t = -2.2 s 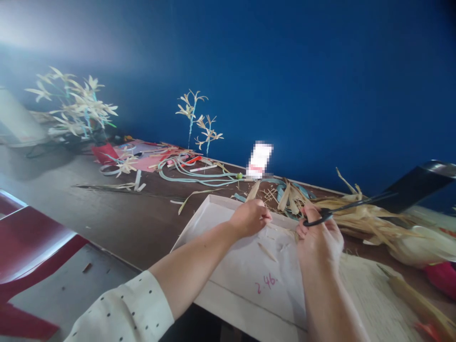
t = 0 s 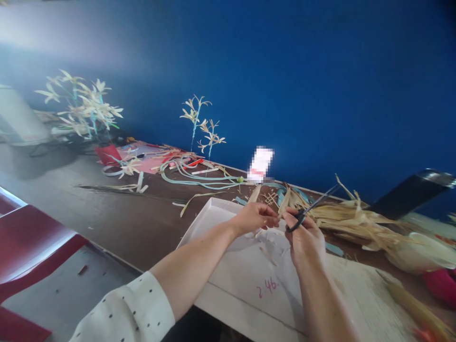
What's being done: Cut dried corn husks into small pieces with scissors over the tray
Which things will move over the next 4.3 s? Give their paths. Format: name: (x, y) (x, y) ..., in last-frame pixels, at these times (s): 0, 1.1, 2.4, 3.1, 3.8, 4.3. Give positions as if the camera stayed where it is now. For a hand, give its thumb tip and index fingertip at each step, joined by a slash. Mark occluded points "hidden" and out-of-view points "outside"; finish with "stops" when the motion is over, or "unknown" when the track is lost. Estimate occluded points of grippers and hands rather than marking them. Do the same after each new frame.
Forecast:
black-handled scissors: (308, 210) (303, 209) (269, 217) (277, 214) (291, 210) (305, 208)
small dried corn husk strip: (279, 218) (277, 211) (262, 192) (263, 192) (269, 199) (277, 214)
left hand: (280, 222)/(277, 220) (277, 211)/(274, 211) (263, 194)/(262, 194) (263, 194)/(263, 194) (269, 200)/(265, 198) (281, 215)/(273, 210)
right hand: (285, 211)/(287, 209) (281, 212)/(281, 210) (262, 218)/(259, 231) (266, 218)/(264, 226) (273, 216)/(274, 216) (281, 211)/(284, 208)

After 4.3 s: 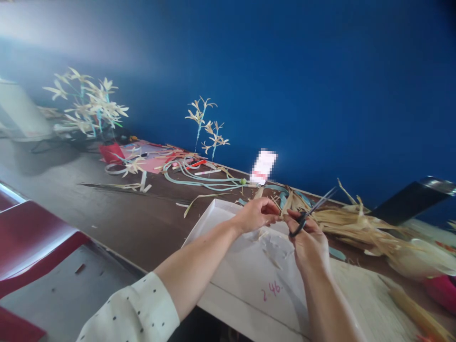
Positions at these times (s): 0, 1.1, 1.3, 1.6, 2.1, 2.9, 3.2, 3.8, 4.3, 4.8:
black-handled scissors: (310, 212) (278, 219) (276, 219) (274, 219) (274, 220) (286, 213) (310, 213) (315, 214) (320, 216) (321, 218)
small dried corn husk strip: (282, 217) (270, 198) (269, 197) (269, 195) (269, 195) (270, 196) (278, 208) (286, 221) (288, 218) (289, 218)
left hand: (287, 218)/(278, 212) (271, 199)/(268, 201) (269, 198)/(267, 201) (269, 196)/(267, 201) (269, 198)/(268, 201) (270, 198)/(268, 201) (279, 209)/(276, 210) (283, 226)/(283, 220) (285, 221)/(282, 221) (288, 222)/(283, 220)
right hand: (286, 214)/(288, 211) (270, 221)/(265, 229) (269, 221)/(263, 230) (266, 221)/(262, 232) (266, 220)/(263, 232) (272, 220)/(271, 224) (285, 215)/(288, 210) (291, 215)/(292, 214) (294, 215)/(297, 217) (296, 215)/(300, 217)

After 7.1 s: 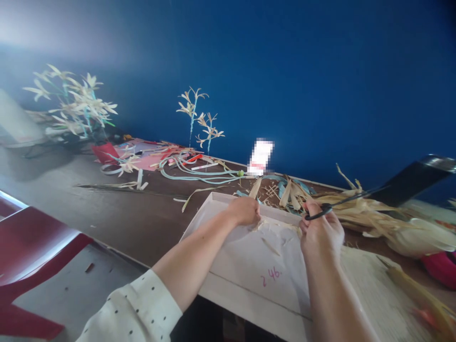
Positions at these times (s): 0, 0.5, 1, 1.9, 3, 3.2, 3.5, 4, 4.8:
black-handled scissors: (336, 204) (330, 204) (315, 202) (307, 201) (300, 201) (304, 201) (308, 200) (309, 200) (295, 198)
small dried corn husk strip: hidden hidden hidden (258, 219) (275, 209) (277, 209) (280, 210) (280, 208) (273, 200)
left hand: (258, 217)/(255, 219) (258, 223)/(255, 219) (254, 220)/(256, 220) (253, 224)/(253, 222) (276, 213)/(273, 210) (277, 213)/(274, 211) (278, 215)/(278, 210) (276, 207)/(278, 209) (273, 197)/(271, 196)
right hand: (305, 201)/(308, 204) (303, 200)/(305, 205) (293, 201)/(295, 202) (286, 202)/(286, 203) (280, 205)/(280, 204) (282, 203)/(285, 208) (287, 201)/(290, 208) (286, 203)/(288, 203) (279, 204)/(276, 208)

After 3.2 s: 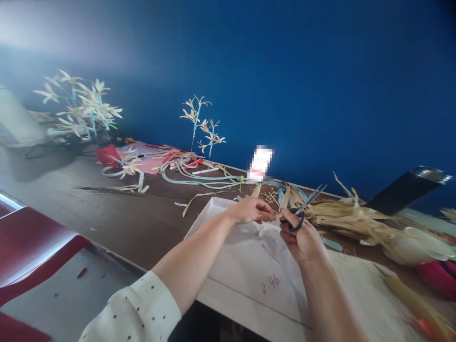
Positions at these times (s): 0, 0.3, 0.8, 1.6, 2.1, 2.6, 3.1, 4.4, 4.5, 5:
black-handled scissors: (304, 208) (308, 208) (309, 208) (295, 206) (274, 215) (272, 215) (270, 215) (287, 206) (296, 205) (307, 207)
small dried corn husk strip: (278, 216) (281, 216) (280, 214) (273, 206) (265, 190) (264, 189) (264, 189) (267, 192) (268, 195) (279, 209)
left hand: (277, 219)/(275, 217) (278, 221)/(279, 217) (277, 213)/(279, 215) (274, 204)/(272, 202) (266, 191)/(264, 193) (263, 191)/(264, 194) (264, 190)/(263, 194) (269, 193)/(266, 197) (271, 196)/(268, 199) (276, 212)/(274, 211)
right hand: (283, 210)/(286, 215) (287, 208)/(291, 214) (286, 210)/(288, 210) (280, 210)/(276, 215) (265, 217)/(259, 225) (262, 219)/(259, 226) (260, 219)/(262, 231) (274, 213)/(273, 218) (277, 212)/(277, 213) (283, 210)/(285, 204)

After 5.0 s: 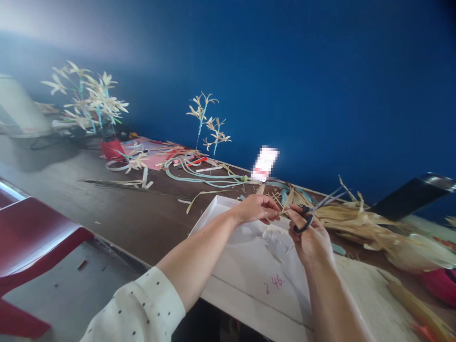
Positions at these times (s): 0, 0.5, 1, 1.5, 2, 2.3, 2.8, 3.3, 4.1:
black-handled scissors: (313, 209) (310, 210) (309, 208) (301, 209) (276, 216) (276, 215) (276, 216) (277, 217) (280, 215)
small dried corn husk strip: (285, 210) (282, 207) (280, 204) (277, 201) (270, 190) stops
left hand: (282, 214)/(279, 212) (279, 205)/(278, 204) (284, 208)/(281, 208) (280, 204)/(278, 205) (269, 194)/(269, 195) stops
right hand: (289, 211)/(291, 206) (286, 214)/(287, 208) (286, 213)/(288, 208) (282, 214)/(281, 212) (268, 218)/(265, 229) (269, 218)/(266, 230) (268, 219)/(266, 231) (269, 221)/(267, 232) (271, 218)/(267, 230)

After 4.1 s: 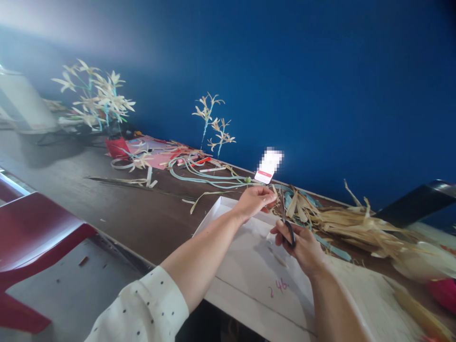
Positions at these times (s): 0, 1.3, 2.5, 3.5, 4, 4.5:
black-handled scissors: (285, 219) (281, 218) (316, 214) (319, 214) (333, 216) (323, 214)
small dried corn husk strip: (276, 193) (274, 194) (290, 220) (290, 219) (298, 215) (291, 219)
left hand: (278, 195)/(274, 199) (276, 200)/(273, 201) (289, 223)/(286, 221) (289, 222)/(287, 222) (289, 223)/(290, 220) (294, 218)/(286, 219)
right hand: (277, 221)/(272, 233) (275, 225)/(273, 237) (293, 216)/(293, 213) (295, 216)/(296, 213) (304, 215)/(309, 212) (297, 214)/(300, 211)

